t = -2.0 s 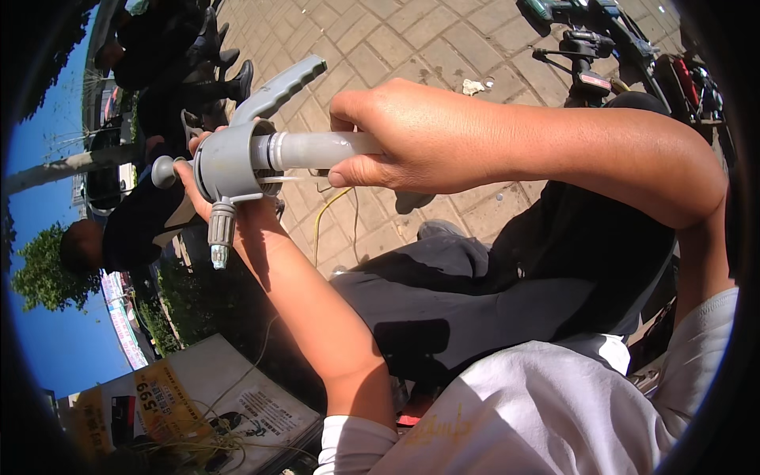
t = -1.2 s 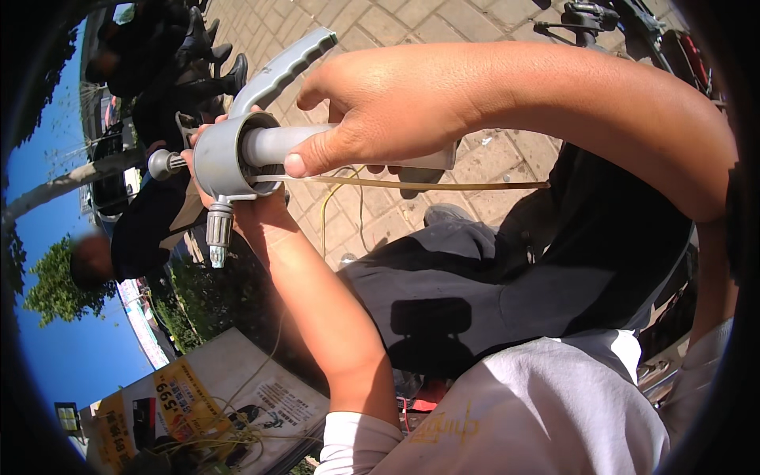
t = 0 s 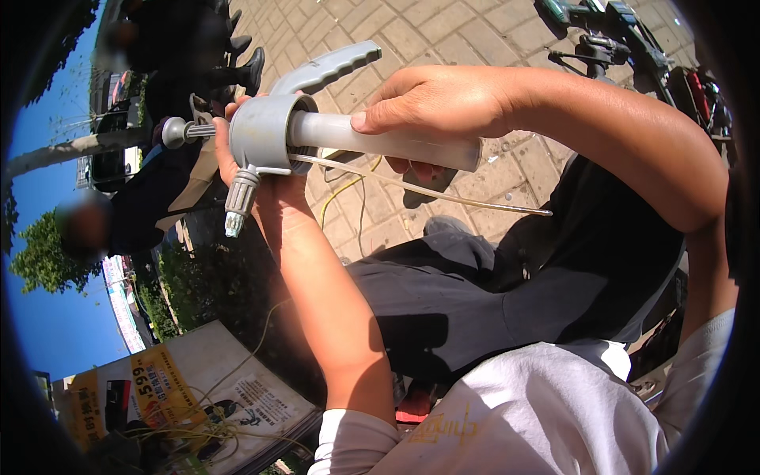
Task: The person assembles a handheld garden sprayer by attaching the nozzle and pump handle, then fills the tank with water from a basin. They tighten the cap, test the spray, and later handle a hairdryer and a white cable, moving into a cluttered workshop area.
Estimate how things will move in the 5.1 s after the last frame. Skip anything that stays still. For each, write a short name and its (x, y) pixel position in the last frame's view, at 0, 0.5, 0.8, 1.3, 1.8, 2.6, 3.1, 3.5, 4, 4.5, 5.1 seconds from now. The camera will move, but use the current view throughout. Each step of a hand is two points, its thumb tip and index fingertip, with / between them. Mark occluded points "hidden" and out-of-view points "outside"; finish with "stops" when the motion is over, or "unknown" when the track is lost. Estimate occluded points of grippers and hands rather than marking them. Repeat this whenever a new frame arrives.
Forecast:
grey sprayer pump head with plunger: (266, 134) (266, 134) (265, 133) (239, 157) (237, 159) (256, 156) (240, 159) (235, 170) (281, 133) (290, 135) (310, 122)
left hand: (211, 122)/(230, 107) (213, 125)/(231, 110) (215, 124)/(233, 108) (203, 163)/(217, 141) (206, 161)/(218, 142) (238, 151)/(252, 143) (219, 161)/(231, 142) (210, 175)/(219, 150) (226, 141)/(235, 123) (242, 136)/(238, 124) (255, 127)/(250, 119)
right hand: (350, 144)/(376, 145) (352, 149)/(380, 135) (367, 130)/(365, 93) (370, 126)/(372, 100) (355, 85)/(371, 139) (333, 161)/(332, 109) (331, 104)/(391, 127) (353, 140)/(369, 117) (399, 146)/(368, 101) (388, 163)/(382, 133) (392, 139)/(391, 112)

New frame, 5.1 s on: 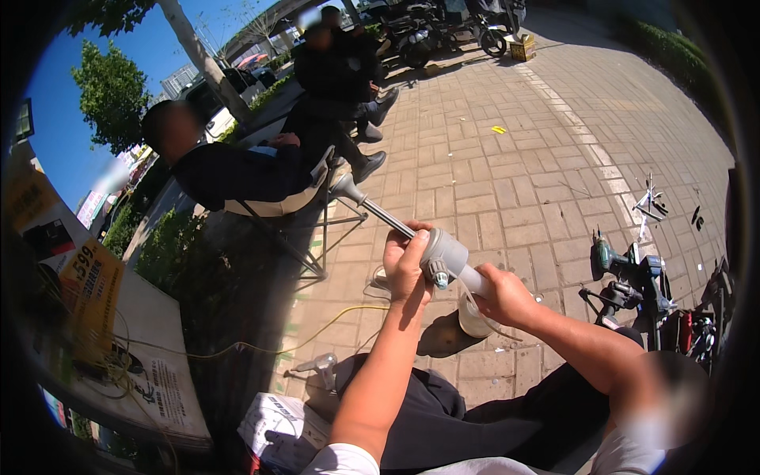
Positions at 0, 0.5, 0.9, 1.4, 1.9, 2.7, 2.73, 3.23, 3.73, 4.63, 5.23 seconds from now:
grey sprayer pump head with plunger: (443, 255) (455, 252) (456, 280) (446, 276) (450, 269) (463, 267) (462, 269) (449, 296) (481, 247) (501, 245) (477, 271)
left hand: (422, 234)/(418, 226) (434, 231)/(429, 220) (430, 259)/(440, 231) (422, 256)/(432, 235) (436, 247)/(434, 232) (451, 247)/(446, 226) (450, 250)/(447, 229) (436, 279)/(447, 241) (480, 233)/(482, 211) (452, 245)/(458, 242) (425, 251)/(434, 231)
right hand: (472, 297)/(481, 281) (474, 299)/(482, 285) (486, 341)/(486, 329) (471, 330)/(473, 327) (472, 299)/(474, 289) (468, 294)/(473, 284) (467, 298)/(472, 289) (462, 333)/(464, 330) (503, 275)/(500, 213) (532, 254)/(530, 232) (507, 276)/(506, 257)

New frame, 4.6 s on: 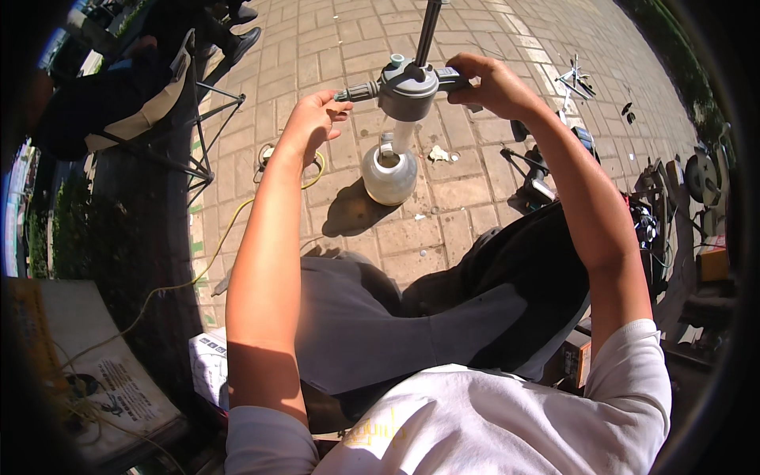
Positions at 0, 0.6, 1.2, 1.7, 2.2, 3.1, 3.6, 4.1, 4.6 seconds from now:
grey sprayer pump head with plunger: (407, 90) (379, 127) (393, 148) (390, 151) (393, 149) (394, 147) (397, 151) (391, 151) (389, 151)
left hand: (341, 96)/(349, 93) (305, 110)/(316, 84) (377, 113)/(367, 96) (372, 178)/(359, 163) (365, 163)/(361, 153) (306, 152)/(301, 144) (301, 152)/(297, 146) (371, 161)/(358, 141) (347, 150)/(339, 140)
right hand: (451, 101)/(446, 74) (418, 130)/(414, 108) (422, 163)/(426, 146) (407, 139)/(422, 91) (410, 189)/(414, 184) (429, 138)/(411, 112) (429, 164)/(429, 168) (400, 161)/(392, 136) (399, 159)/(409, 124)

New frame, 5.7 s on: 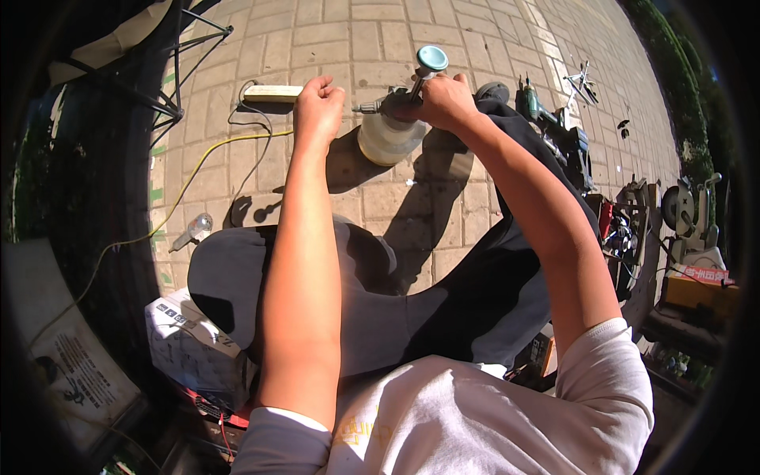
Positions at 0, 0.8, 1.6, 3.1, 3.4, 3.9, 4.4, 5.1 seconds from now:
grey sprayer pump head with plunger: (403, 106) (406, 105) (403, 105) (402, 131) (405, 128) (421, 123) (417, 124) (424, 112)
translucent sprayer tank: (389, 135) (389, 135) (389, 135) (392, 138) (391, 132) (408, 136) stops
left hand: (341, 87)/(329, 78) (283, 64)/(277, 40) (304, 82)/(295, 61) (399, 155)/(374, 113) (396, 153)/(378, 112) (420, 152)/(398, 110) (417, 151)/(394, 110) (345, 108)/(323, 82)
right hand: (400, 118)/(418, 93) (414, 122)/(423, 93) (427, 121)/(433, 98) (396, 161)/(397, 158) (392, 157)/(394, 155) (422, 151)/(423, 152) (416, 156)/(417, 153) (441, 72)/(443, 63)

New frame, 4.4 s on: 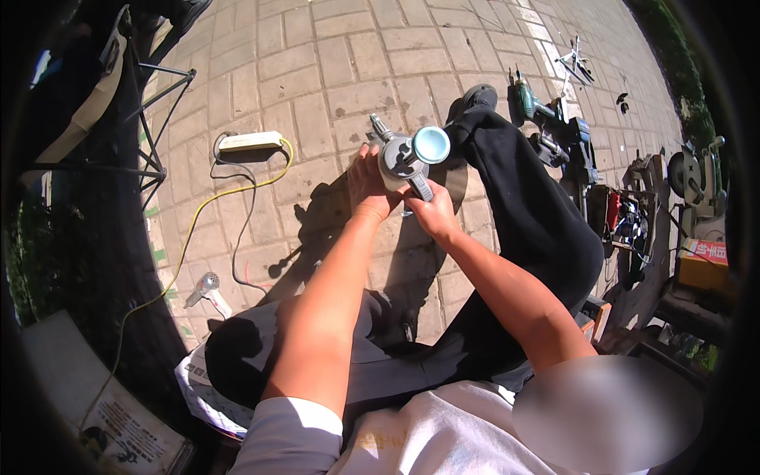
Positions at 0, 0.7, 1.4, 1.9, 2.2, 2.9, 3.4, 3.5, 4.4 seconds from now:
grey sprayer pump head with plunger: (403, 159) (403, 170) (400, 158) (399, 153) (408, 158) (418, 162) (426, 162) stops
left hand: (407, 186)/(376, 147) (307, 221)/(280, 181) (359, 282)/(314, 210) (315, 203)/(288, 172) (307, 187)/(281, 158) (450, 174)/(437, 184) (470, 180)/(454, 181) (469, 179)/(454, 182) (470, 188)/(453, 186)
right hand: (406, 197)/(407, 192) (416, 123)/(417, 110) (402, 126)/(411, 123) (400, 128)/(409, 127) (412, 120)/(422, 119) (426, 124)/(454, 135) (424, 156)/(439, 153) (430, 166)/(440, 156) (432, 146)/(447, 148)

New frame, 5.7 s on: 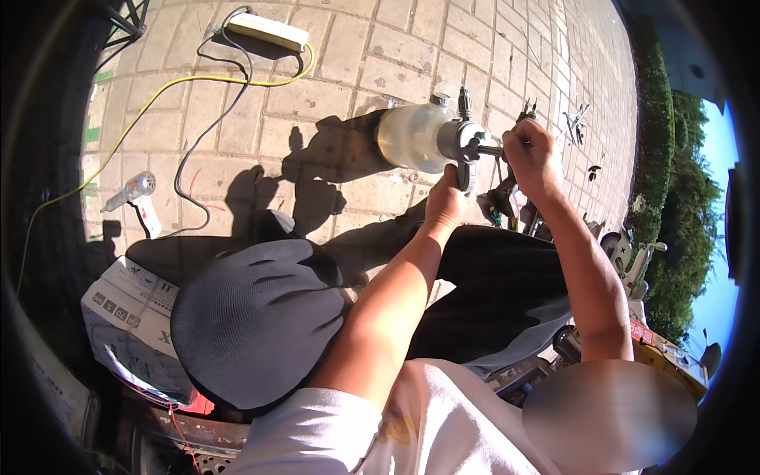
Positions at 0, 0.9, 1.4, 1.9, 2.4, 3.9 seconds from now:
grey sprayer pump head with plunger: (462, 141) (464, 141) (463, 141) (459, 140) (461, 124) (524, 195)
translucent sprayer tank: (413, 137) (413, 137) (413, 137) (413, 137) (422, 138) (484, 217)
left hand: (474, 178)/(458, 172) (476, 182)/(459, 172) (473, 184)/(459, 173) (471, 184)/(457, 173) (408, 192)/(404, 176) (539, 140)/(529, 150)
right hand: (510, 135)/(516, 146) (486, 134)/(494, 141) (485, 132)/(491, 139) (478, 131)/(486, 137) (447, 171)/(447, 170) (519, 242)/(486, 241)

